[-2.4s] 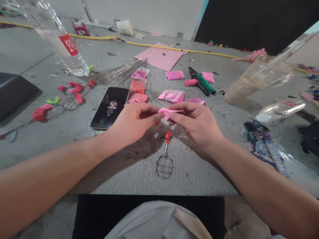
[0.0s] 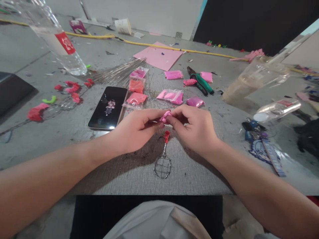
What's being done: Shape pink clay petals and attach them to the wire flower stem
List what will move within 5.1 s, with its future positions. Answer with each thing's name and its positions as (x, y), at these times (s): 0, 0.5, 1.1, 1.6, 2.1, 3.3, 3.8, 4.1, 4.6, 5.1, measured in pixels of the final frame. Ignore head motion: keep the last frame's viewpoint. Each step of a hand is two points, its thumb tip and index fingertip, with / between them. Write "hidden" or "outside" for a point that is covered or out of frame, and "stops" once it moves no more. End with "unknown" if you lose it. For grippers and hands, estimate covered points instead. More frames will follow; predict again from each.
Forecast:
small lump of pink clay: (165, 117) (166, 116) (169, 120) (166, 117) (158, 109) (164, 119) (167, 116) (160, 108) (162, 119) (167, 117)
left hand: (165, 125)/(175, 123) (168, 119)/(167, 117) (171, 120)/(168, 127) (168, 120)/(169, 122) (165, 112)/(167, 108) (169, 117)/(171, 111) (168, 113)/(174, 116) (162, 111)/(168, 103) (168, 117)/(168, 117) (168, 117)/(172, 118)
right hand: (166, 117)/(169, 121) (170, 117)/(160, 119) (172, 121)/(168, 127) (162, 124)/(161, 113) (167, 122)/(154, 110) (168, 124)/(164, 122) (170, 114)/(168, 115) (172, 121)/(158, 109) (171, 121)/(160, 119) (171, 119)/(163, 119)

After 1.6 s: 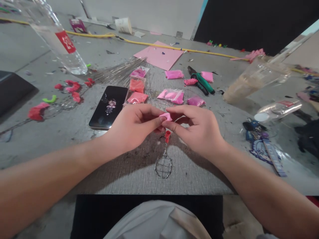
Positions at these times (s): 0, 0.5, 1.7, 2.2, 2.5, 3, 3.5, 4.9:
small lump of pink clay: (166, 117) (159, 109) (165, 119) (168, 116) (161, 107) (163, 118) (168, 117) (163, 121)
left hand: (169, 120)/(170, 122) (166, 112)/(167, 108) (170, 116)/(172, 110) (169, 113)/(175, 116) (163, 111)/(169, 103) (169, 116)/(169, 116) (169, 117)/(173, 118) (169, 115)/(164, 121)
right hand: (163, 124)/(162, 112) (168, 122)/(155, 110) (169, 124)/(165, 122) (171, 113)/(168, 115) (173, 121)/(158, 109) (172, 120)/(161, 119) (172, 118)/(164, 118) (167, 121)/(163, 111)

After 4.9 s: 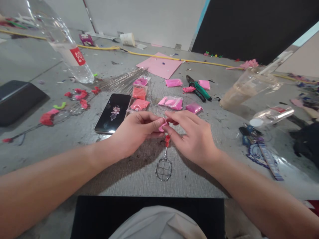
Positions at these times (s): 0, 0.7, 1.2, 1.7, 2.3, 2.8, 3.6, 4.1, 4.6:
small lump of pink clay: (163, 126) (164, 121) (162, 121) (163, 118) (169, 119) (181, 113) (177, 113) (175, 117) (176, 118)
left hand: (169, 121)/(164, 126) (167, 122)/(169, 115) (168, 121)/(161, 121) (169, 123)/(164, 116) (161, 111)/(160, 106) (115, 105)/(92, 107) (114, 118)/(97, 119) (114, 108)/(98, 111) (114, 105)/(102, 105)
right hand: (167, 126)/(164, 117) (166, 123)/(163, 117) (171, 129)/(161, 124) (172, 128)/(160, 124) (172, 120)/(171, 121) (178, 112)/(183, 124) (176, 117)/(172, 110) (172, 118)/(171, 117) (174, 121)/(171, 114)

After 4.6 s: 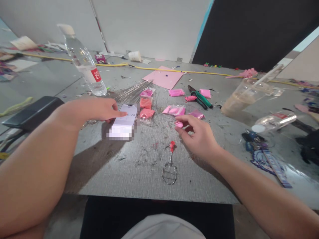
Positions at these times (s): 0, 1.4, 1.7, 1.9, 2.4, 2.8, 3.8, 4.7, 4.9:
right hand: (178, 128)/(175, 122) (172, 131)/(173, 125) (179, 119)/(177, 128) (174, 127)/(174, 125) (173, 125)/(174, 127) (173, 127)/(175, 122) (175, 123)/(183, 127) (179, 119)/(176, 123) (178, 120)/(176, 124)

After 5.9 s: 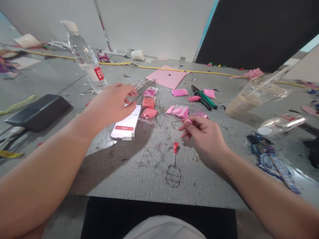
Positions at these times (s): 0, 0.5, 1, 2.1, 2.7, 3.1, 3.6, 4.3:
small lump of pink clay: (188, 122) (188, 127) (179, 124) (185, 130) (180, 131) (186, 127) (179, 129) (180, 128)
left hand: (135, 106)/(136, 101) (188, 123)/(188, 133) (185, 126)/(182, 131) (191, 135)/(192, 133) (185, 130)/(183, 130) (188, 128)/(186, 118) (187, 133)/(185, 125) (177, 121)/(186, 121)
right hand: (184, 120)/(182, 126) (190, 132)/(179, 125) (181, 134)/(175, 121) (188, 133)/(178, 121) (182, 135)/(177, 129) (192, 129)/(180, 117) (179, 138)/(176, 131) (180, 135)/(174, 113)

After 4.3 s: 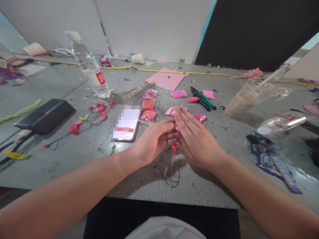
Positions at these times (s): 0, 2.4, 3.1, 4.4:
small lump of pink clay: (177, 129) hidden (167, 115) (165, 128)
right hand: (178, 135)/(171, 114) (134, 139)/(146, 91) (175, 107)/(172, 108) (179, 123)/(184, 129)

